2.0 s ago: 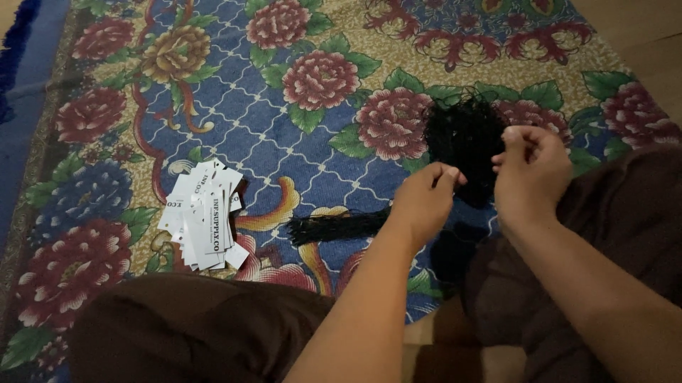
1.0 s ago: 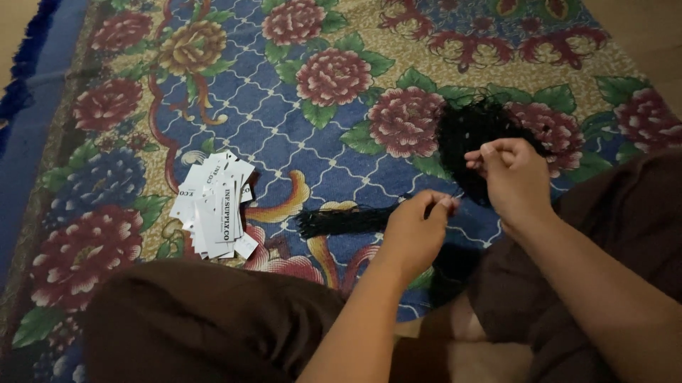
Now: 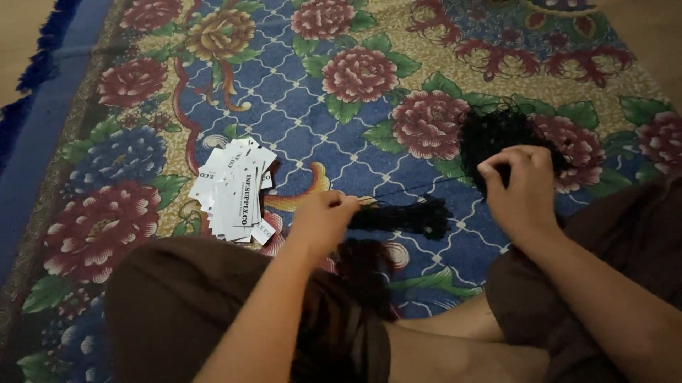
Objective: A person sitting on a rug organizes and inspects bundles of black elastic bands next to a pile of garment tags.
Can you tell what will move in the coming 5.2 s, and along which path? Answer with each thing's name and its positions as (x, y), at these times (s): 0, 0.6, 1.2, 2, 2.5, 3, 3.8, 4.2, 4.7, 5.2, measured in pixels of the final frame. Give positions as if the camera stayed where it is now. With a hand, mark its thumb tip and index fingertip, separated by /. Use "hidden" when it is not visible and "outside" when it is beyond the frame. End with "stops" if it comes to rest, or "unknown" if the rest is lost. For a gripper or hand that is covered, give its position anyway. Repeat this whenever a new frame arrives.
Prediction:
thin black elastic string: (418, 186) (395, 202) (379, 206) hidden hidden hidden hidden hidden hidden hidden
thin black elastic string: hidden hidden hidden hidden hidden hidden (505, 147) (501, 145) (468, 159) (425, 186)
left hand: (353, 205)/(353, 217) (326, 213)/(330, 221) (309, 211)/(313, 212) (307, 211)/(312, 218) (314, 213)/(313, 216) (315, 213)/(314, 215) (316, 215)/(314, 217) (315, 214)/(315, 216) (332, 209)/(328, 209) (368, 215)/(366, 212)
right hand: (484, 171)/(490, 171) (460, 191)/(464, 189) (445, 213)/(447, 207) (467, 187)/(470, 182) (489, 156)/(494, 147) (509, 144)/(518, 142) (511, 147)/(517, 143) (511, 145)/(514, 143) (475, 160)/(483, 155) (445, 183)/(446, 175)

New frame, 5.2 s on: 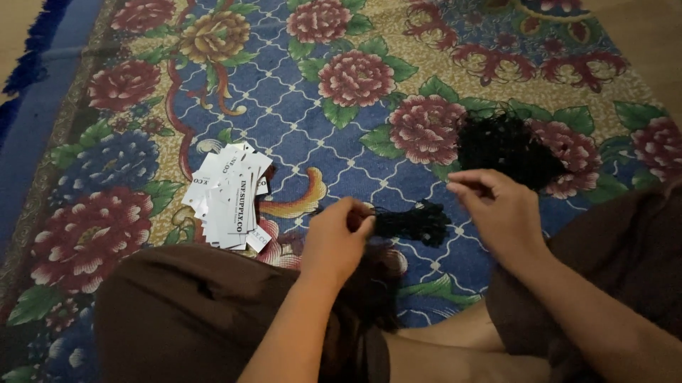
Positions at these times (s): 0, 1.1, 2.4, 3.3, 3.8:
thin black elastic string: (428, 194) (407, 225) (416, 211) (388, 208) (384, 207)
left hand: (371, 223)/(368, 219) (402, 234)/(409, 236) (343, 209)/(344, 223) (325, 215)/(324, 214) (323, 215)/(321, 217)
right hand: (449, 191)/(450, 183) (413, 230)/(408, 219) (477, 211)/(481, 201) (452, 210)/(458, 198) (446, 214)/(447, 207)

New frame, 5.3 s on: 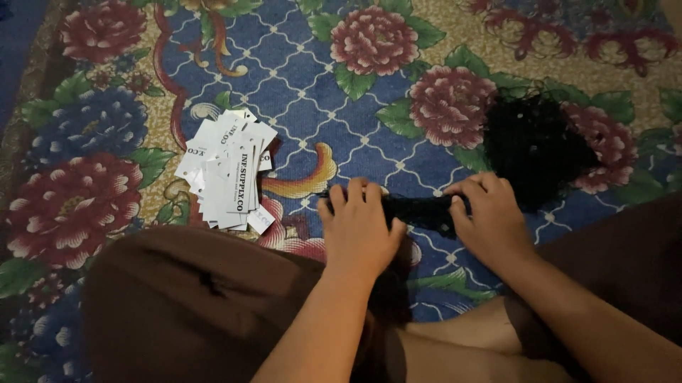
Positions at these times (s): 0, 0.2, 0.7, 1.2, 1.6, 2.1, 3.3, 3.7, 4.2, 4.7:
left hand: (396, 222)/(376, 196) (416, 238)/(402, 185) (414, 240)/(398, 193) (366, 198)/(331, 162) (366, 201)/(352, 182) (366, 205)/(353, 185) (366, 211)/(333, 161) (368, 209)/(356, 191) stops
right hand: (457, 199)/(450, 196) (450, 202)/(445, 191) (446, 207)/(446, 195) (526, 197)/(528, 186) (523, 196)/(524, 192) (536, 188)/(535, 190) (528, 163)/(534, 158) (535, 163)/(539, 158) (556, 161)/(556, 153) (571, 157)/(566, 152)

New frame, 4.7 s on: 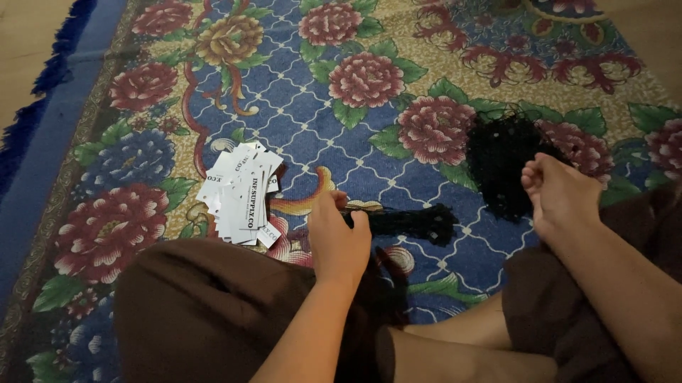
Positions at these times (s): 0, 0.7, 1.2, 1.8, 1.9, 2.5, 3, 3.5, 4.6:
thin black elastic string: hidden hidden (513, 153) (482, 174) (452, 199) (423, 227) (428, 210) (420, 223) (395, 209)
left hand: (356, 215)/(345, 199) (351, 218)/(322, 177) (354, 218)/(344, 203) (371, 222)/(361, 201) (386, 226)/(381, 204) (422, 241)/(423, 235) (384, 213)/(387, 216) (405, 241)/(410, 215) (328, 209)/(330, 215)
right hand: (543, 160)/(540, 157) (509, 166)/(511, 158) (522, 156)/(529, 156) (495, 169)/(502, 165) (453, 196)/(460, 194) (425, 228)/(430, 222) (471, 206)/(477, 208) (431, 231)/(435, 224) (460, 208)/(462, 210)

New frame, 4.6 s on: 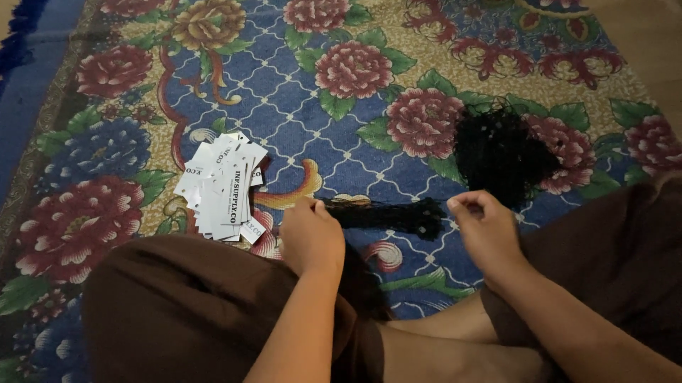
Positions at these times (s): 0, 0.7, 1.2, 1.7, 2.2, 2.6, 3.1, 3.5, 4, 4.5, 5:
thin black elastic string: hidden hidden hidden hidden hidden hidden (483, 152) (449, 189) (403, 233) (411, 228) (406, 203)
left hand: (318, 205)/(320, 211) (318, 209)/(316, 211) (319, 208)/(317, 211) (306, 198)/(309, 205) (310, 198)/(309, 206) (311, 202)/(309, 207) (314, 208)/(315, 210) (358, 216)/(356, 203) (398, 255)/(416, 219) (399, 232)/(403, 233) (365, 213)/(365, 219)
right hand: (450, 204)/(452, 206) (442, 213)/(445, 213) (441, 213)/(442, 208) (462, 164)/(460, 161) (478, 137)/(484, 132) (481, 142)/(484, 141) (492, 153)/(496, 155) (454, 194)/(459, 185) (419, 242)/(412, 232) (422, 230)/(422, 228) (451, 205)/(450, 202)

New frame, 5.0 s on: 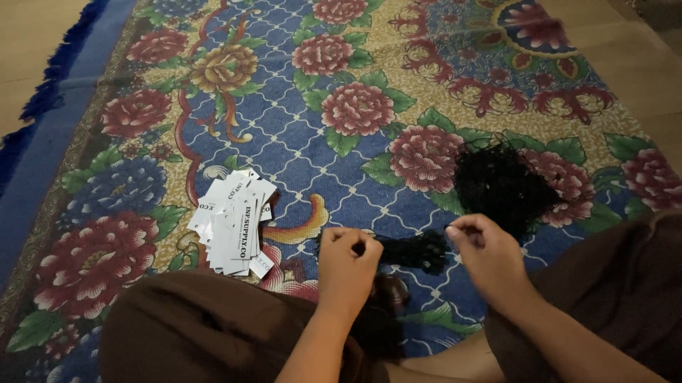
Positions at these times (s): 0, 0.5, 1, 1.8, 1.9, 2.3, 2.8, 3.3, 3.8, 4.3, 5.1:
thin black elastic string: (410, 235) (388, 231) (382, 237) (378, 235) hidden hidden hidden hidden hidden hidden hidden
thin black elastic string: hidden hidden hidden hidden hidden hidden (490, 167) (467, 191) (411, 256) (409, 263) (441, 243)
left hand: (370, 245)/(370, 251) (347, 237)/(345, 243) (329, 241)/(325, 246) (324, 239)/(320, 234) (321, 236)/(320, 232) (317, 236)/(316, 231) (316, 236)/(317, 234) (339, 232)/(336, 225) (402, 261)/(409, 229) (413, 272)/(420, 259) (417, 272)/(416, 280)
right hand: (455, 236)/(453, 234) (450, 233)/(452, 233) (448, 240)/(449, 241) (441, 238)/(445, 243) (446, 229)/(448, 241) (503, 163)/(505, 164) (499, 168)/(503, 168) (477, 193)/(484, 186) (417, 258)/(419, 253) (420, 273)/(413, 259) (472, 225)/(472, 229)

